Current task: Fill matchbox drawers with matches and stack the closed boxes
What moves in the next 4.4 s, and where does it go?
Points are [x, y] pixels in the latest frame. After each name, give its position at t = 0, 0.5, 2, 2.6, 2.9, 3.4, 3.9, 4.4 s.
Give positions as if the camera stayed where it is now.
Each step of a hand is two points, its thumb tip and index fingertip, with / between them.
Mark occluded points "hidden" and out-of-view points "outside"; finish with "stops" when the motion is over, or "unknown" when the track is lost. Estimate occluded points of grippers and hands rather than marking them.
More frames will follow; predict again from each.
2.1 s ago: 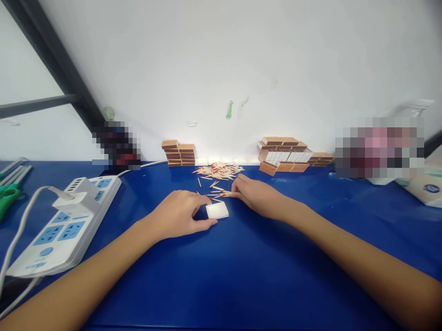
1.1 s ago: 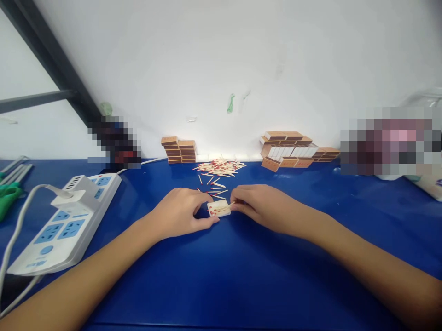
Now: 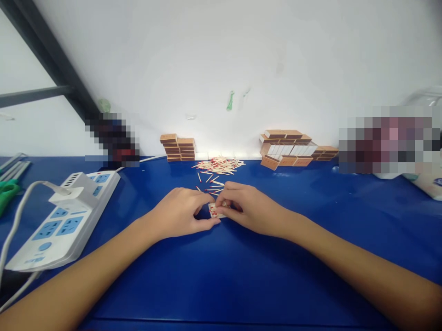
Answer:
left hand: [218, 218]/[210, 213] [216, 219]/[211, 209] [215, 216]/[214, 204] [217, 218]/[211, 211] stops
right hand: [219, 208]/[220, 211] [222, 198]/[224, 200] [227, 200]/[226, 203] [217, 209]/[221, 211] [221, 210]/[223, 213] [219, 192]/[221, 190] [220, 191]/[223, 189] [226, 191]/[232, 194]

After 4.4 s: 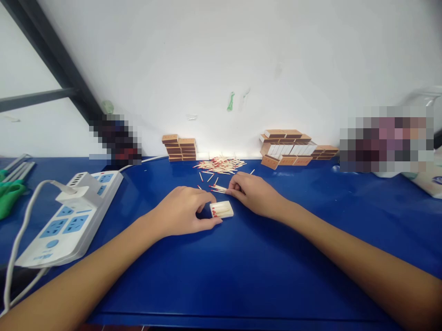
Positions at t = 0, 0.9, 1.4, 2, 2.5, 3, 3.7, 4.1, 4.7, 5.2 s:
white matchbox drawer: [222, 210] [222, 210] [220, 205] [220, 207] [219, 206] [221, 208] [221, 207] [231, 226] [228, 220] [218, 202]
small bunch of red-tipped matches: [220, 189] [226, 190] [233, 188] [221, 205] [219, 205] [221, 207] hidden hidden hidden hidden
small bunch of red-tipped matches: hidden hidden hidden hidden hidden hidden [226, 192] [228, 176] [212, 168] [225, 175]
left hand: [219, 220]/[214, 211] [218, 219]/[214, 210] [217, 215]/[213, 205] [217, 217]/[212, 206] [217, 217]/[213, 206] [218, 218]/[210, 211] [218, 218]/[214, 207] [227, 237]/[223, 225] [225, 230]/[215, 223] [217, 213]/[211, 204]
right hand: [227, 190]/[233, 192] [226, 190]/[233, 193] [237, 187]/[243, 192] [228, 204]/[228, 208] [224, 202]/[225, 206] [221, 204]/[223, 207] [229, 190]/[232, 194] [227, 179]/[231, 183] [210, 180]/[215, 184] [221, 181]/[229, 187]

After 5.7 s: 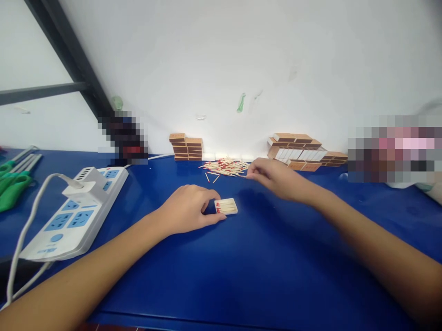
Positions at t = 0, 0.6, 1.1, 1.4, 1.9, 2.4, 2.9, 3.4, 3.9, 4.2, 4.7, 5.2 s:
white matchbox drawer: [226, 207] [228, 209] [220, 203] [224, 204] [223, 203] [224, 207] [220, 200] [218, 198] [217, 197] [216, 197] [221, 202] [227, 210]
small bunch of red-tipped matches: [244, 176] [257, 177] [220, 202] hidden hidden hidden hidden hidden hidden hidden hidden hidden
small bunch of red-tipped matches: hidden hidden hidden hidden [216, 171] [206, 176] [214, 177] [216, 190] [202, 169] [215, 195] [220, 200] hidden
left hand: [224, 218]/[221, 206] [225, 219]/[223, 206] [222, 211]/[217, 203] [222, 212]/[216, 205] [221, 212]/[214, 205] [222, 216]/[214, 210] [219, 208]/[211, 204] [218, 205]/[209, 202] [217, 204]/[211, 200] [219, 204]/[211, 201] [221, 210]/[215, 205] [224, 219]/[220, 208]
right hand: [247, 178]/[249, 182] [257, 176]/[256, 175] [229, 195]/[229, 199] [215, 174]/[227, 181] [218, 175]/[221, 180] [209, 177]/[208, 179] [216, 178]/[220, 181] [217, 186]/[215, 189] [205, 171]/[209, 175] [223, 193]/[224, 198] [220, 199]/[225, 201] [233, 177]/[235, 178]

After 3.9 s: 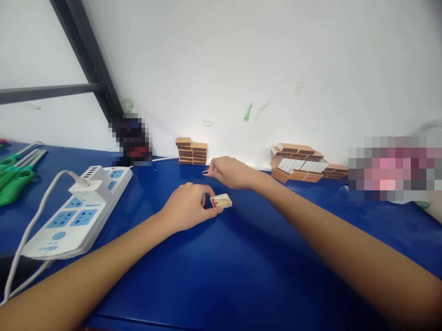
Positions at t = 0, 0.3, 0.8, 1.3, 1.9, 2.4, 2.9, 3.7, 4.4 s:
white matchbox drawer: [222, 201] [221, 201] [226, 207] [232, 215] [224, 202] [231, 213] stops
small bunch of red-tipped matches: [207, 173] [220, 199] [225, 205] hidden hidden hidden hidden hidden hidden
small bunch of red-tipped matches: hidden hidden hidden [237, 179] [240, 185] [232, 210] [232, 212] [231, 213] hidden
left hand: [222, 208]/[215, 204] [223, 209]/[215, 206] [226, 215]/[219, 210] [229, 225]/[224, 213] [225, 211]/[219, 202] [229, 222]/[224, 211] [230, 223]/[225, 211] [229, 223]/[221, 215] [229, 222]/[227, 211]
right hand: [210, 175]/[214, 180] [228, 199]/[229, 203] [225, 204]/[230, 206] [238, 182]/[239, 183] [247, 186]/[250, 191] [239, 209]/[242, 214] [238, 209]/[238, 217] [228, 210]/[235, 212] [257, 177]/[258, 179]

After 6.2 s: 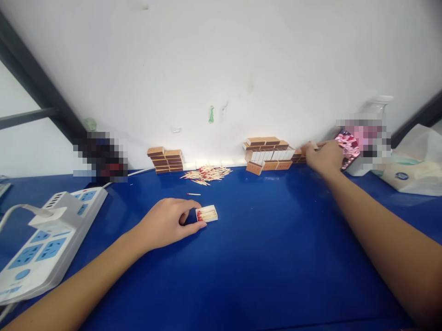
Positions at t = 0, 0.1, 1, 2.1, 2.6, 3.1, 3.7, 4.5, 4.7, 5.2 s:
white matchbox drawer: [207, 214] [206, 214] [200, 196] [201, 195] [200, 209] hidden hidden hidden hidden hidden
brown matchbox sleeve: [309, 148] [304, 149] [217, 182] [212, 191] [209, 202] [203, 215] [185, 168] [174, 145] [174, 148] [172, 149]
left hand: [203, 223]/[202, 213] [203, 223]/[203, 213] [198, 205]/[194, 192] [201, 207]/[197, 189] [206, 228]/[202, 197] [209, 237]/[207, 197] [185, 178]/[180, 164] [180, 154]/[185, 151] [176, 150]/[172, 142] [180, 152]/[150, 141]
right hand: [308, 146]/[313, 146] [308, 145]/[311, 147] [221, 180]/[227, 183] [214, 182]/[213, 197] [211, 188]/[206, 204] [203, 197]/[202, 215] [219, 179]/[218, 190] [219, 183]/[225, 201] [219, 184]/[226, 203] [217, 186]/[226, 205]

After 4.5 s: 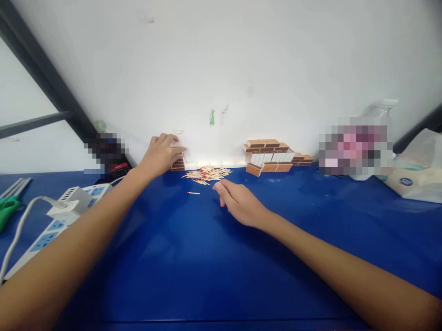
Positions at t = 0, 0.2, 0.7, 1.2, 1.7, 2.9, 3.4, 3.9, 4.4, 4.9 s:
white matchbox drawer: hidden hidden hidden hidden [226, 165] [226, 165] [226, 163] [219, 171] [210, 209] [209, 210]
left hand: [181, 155]/[186, 152] [177, 151]/[174, 143] [181, 152]/[154, 142] [183, 152]/[153, 139] [202, 169]/[181, 160] [204, 203]/[196, 201] [204, 203]/[195, 202] [206, 203]/[201, 187] [213, 216]/[206, 206] [212, 216]/[206, 206]
right hand: [215, 183]/[222, 200] [215, 184]/[223, 202] [214, 186]/[223, 204] [213, 186]/[221, 204] [220, 182]/[230, 196] [233, 170]/[233, 168] [236, 164]/[231, 166] [230, 176]/[229, 178] [227, 176]/[224, 170] [230, 176]/[231, 178]

